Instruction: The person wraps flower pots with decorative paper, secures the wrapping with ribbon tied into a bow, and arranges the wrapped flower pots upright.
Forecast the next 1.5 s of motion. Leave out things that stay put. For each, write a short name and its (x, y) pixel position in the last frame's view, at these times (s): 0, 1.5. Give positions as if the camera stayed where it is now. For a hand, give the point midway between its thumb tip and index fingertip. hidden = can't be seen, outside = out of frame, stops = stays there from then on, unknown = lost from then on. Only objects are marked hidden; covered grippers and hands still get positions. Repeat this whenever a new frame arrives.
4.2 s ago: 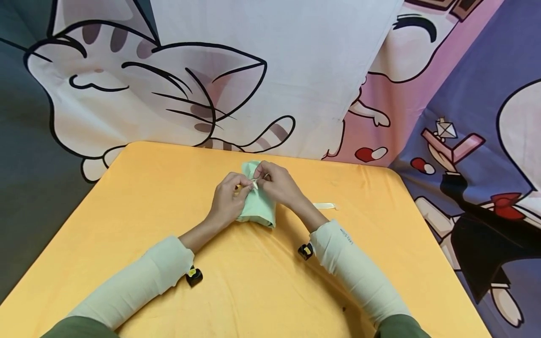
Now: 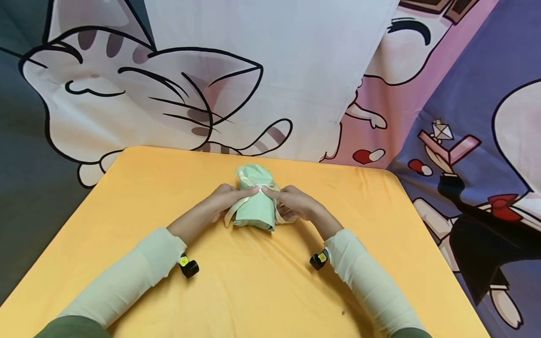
flower pot wrapped in mint green paper: (255, 199) (264, 171)
left hand: (253, 197) (250, 171)
right hand: (271, 199) (270, 177)

